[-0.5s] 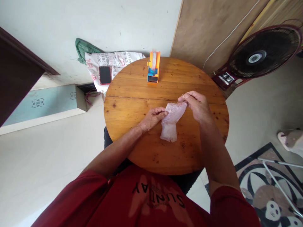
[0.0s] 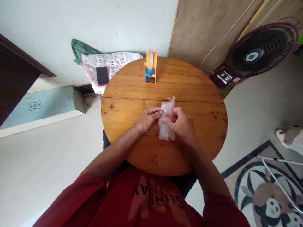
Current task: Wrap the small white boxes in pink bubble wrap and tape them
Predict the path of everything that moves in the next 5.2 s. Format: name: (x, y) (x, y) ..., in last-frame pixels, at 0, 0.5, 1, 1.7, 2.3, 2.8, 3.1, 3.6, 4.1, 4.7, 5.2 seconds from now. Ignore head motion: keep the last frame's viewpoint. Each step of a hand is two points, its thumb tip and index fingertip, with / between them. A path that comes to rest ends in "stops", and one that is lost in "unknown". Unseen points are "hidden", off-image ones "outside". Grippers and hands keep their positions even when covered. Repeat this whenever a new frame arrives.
pink bubble wrap sheet: (167, 121) (175, 120) (180, 119) (176, 113) (177, 113) (175, 117) (172, 123) (170, 122) (170, 121) (166, 122) (169, 123)
small white box with red logo: hidden hidden hidden (170, 123) (170, 123) (170, 123) (170, 123) (170, 124) (187, 125) (207, 129) (207, 129)
left hand: (166, 112)/(164, 114) (161, 106)/(160, 106) (172, 128)/(171, 116) (153, 112)/(155, 107) (161, 122)/(167, 108) (165, 138)/(170, 131) (163, 142)/(160, 141) (169, 136)/(174, 112) (170, 139)/(172, 114) (170, 141)/(174, 120) (171, 140)/(172, 119)
right hand: (166, 118)/(172, 116) (186, 115)/(187, 120) (187, 114)/(187, 120) (191, 114)/(193, 111) (182, 121)/(178, 112) (185, 122)/(179, 125) (182, 128)/(177, 123) (172, 131)/(173, 115) (186, 130)/(188, 121) (182, 139)/(178, 128) (176, 120)/(177, 110)

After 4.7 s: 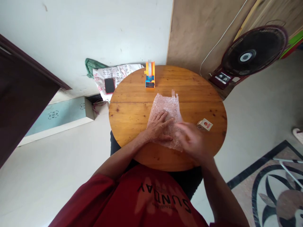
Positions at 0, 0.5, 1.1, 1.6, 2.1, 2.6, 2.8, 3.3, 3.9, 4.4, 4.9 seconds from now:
left hand: (171, 138)/(173, 119) (171, 136)/(171, 118) (167, 121)/(167, 108) (166, 132)/(165, 117) (167, 132)/(165, 117) (167, 132)/(165, 117) (166, 132)/(165, 116) (166, 131)/(165, 116) (167, 131)/(165, 116) (166, 132)/(165, 117) (169, 136)/(170, 119)
right hand: (178, 132)/(175, 123) (175, 118)/(176, 110) (174, 118)/(175, 109) (176, 117)/(178, 109) (179, 116)/(180, 109) (179, 116)/(180, 108) (179, 120)/(181, 112) (179, 122)/(181, 114) (181, 122)/(181, 116) (180, 123)/(181, 116) (178, 124)/(177, 121)

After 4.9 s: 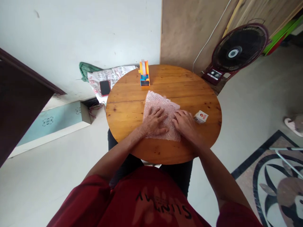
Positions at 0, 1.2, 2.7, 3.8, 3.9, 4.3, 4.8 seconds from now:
small white box with red logo: (201, 117) (170, 113) (162, 113) stops
left hand: (167, 131)/(167, 115) (167, 132)/(167, 115) (154, 116)/(156, 106) (159, 118)/(161, 109) (159, 118)/(161, 109) (159, 118)/(161, 111) (158, 119)/(160, 112)
right hand: (175, 119)/(174, 116) (167, 115)/(166, 108) (164, 119)/(163, 110) (170, 114)/(170, 104) (171, 114)/(170, 105) (167, 136)/(167, 130) (167, 133)/(165, 133)

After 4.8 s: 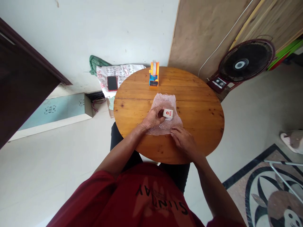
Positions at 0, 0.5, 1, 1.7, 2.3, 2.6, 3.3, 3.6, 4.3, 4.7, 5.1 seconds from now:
pink bubble wrap sheet: (164, 116) (167, 109) (170, 108) (170, 108) (168, 107) (169, 104) (168, 105) (167, 106) (167, 106) (167, 106) (161, 109)
left hand: (165, 119)/(168, 112) (166, 111)/(168, 109) (164, 109)/(161, 110) (161, 111)/(159, 104) (170, 121)/(174, 115) (170, 122)/(174, 117) (153, 109)/(148, 107) (157, 110)/(150, 115) (154, 112)/(152, 115) (155, 110)/(153, 113) (149, 115)/(145, 110)
right hand: (173, 133)/(169, 133) (177, 118)/(174, 121) (179, 109)/(179, 111) (180, 115)/(181, 108) (181, 115)/(183, 106) (174, 115)/(165, 110) (168, 116)/(166, 114) (168, 116)/(166, 113) (168, 116)/(165, 112) (168, 116)/(165, 112) (162, 118)/(158, 114)

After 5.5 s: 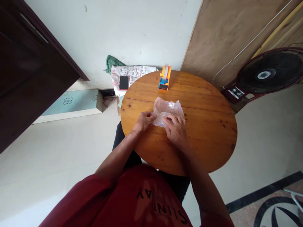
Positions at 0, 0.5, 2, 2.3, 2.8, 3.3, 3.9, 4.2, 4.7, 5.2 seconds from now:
pink bubble wrap sheet: (168, 112) (171, 112) (173, 115) (172, 114) (169, 111) (168, 111) (169, 110) (169, 110) (170, 112) (171, 113)
left hand: (156, 116)/(153, 119) (164, 117)/(163, 118) (167, 122)/(166, 124) (168, 123)/(166, 124) (169, 124)/(168, 125) (164, 119)/(168, 115) (168, 121)/(170, 115) (165, 122)/(171, 113) (164, 123)/(170, 116) (166, 123)/(173, 114)
right hand: (166, 124)/(162, 119) (166, 124)/(163, 120) (182, 124)/(181, 127) (180, 121)/(179, 124) (170, 117)/(170, 120) (169, 122)/(164, 120) (171, 119)/(166, 117) (174, 114)/(170, 114) (175, 96)/(175, 98) (179, 96)/(178, 99)

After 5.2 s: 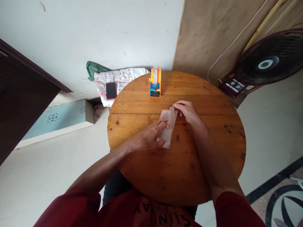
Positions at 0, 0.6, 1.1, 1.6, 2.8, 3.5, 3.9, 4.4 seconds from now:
pink bubble wrap sheet: (167, 127) (168, 128) (167, 128) (167, 128) (167, 126) (164, 136) (165, 139) (164, 142)
left hand: (162, 142)/(169, 130) (163, 142)/(172, 122) (163, 142)/(168, 121) (163, 142)/(169, 120) (163, 142)/(169, 136) (163, 140)/(158, 120) (161, 140)/(165, 128) (161, 141)/(164, 137)
right hand: (174, 105)/(174, 107) (173, 105)/(172, 107) (172, 111)/(173, 112) (167, 115)/(168, 112) (169, 114)/(170, 111) (166, 132)/(167, 124) (167, 142)/(165, 136) (168, 144)/(163, 141)

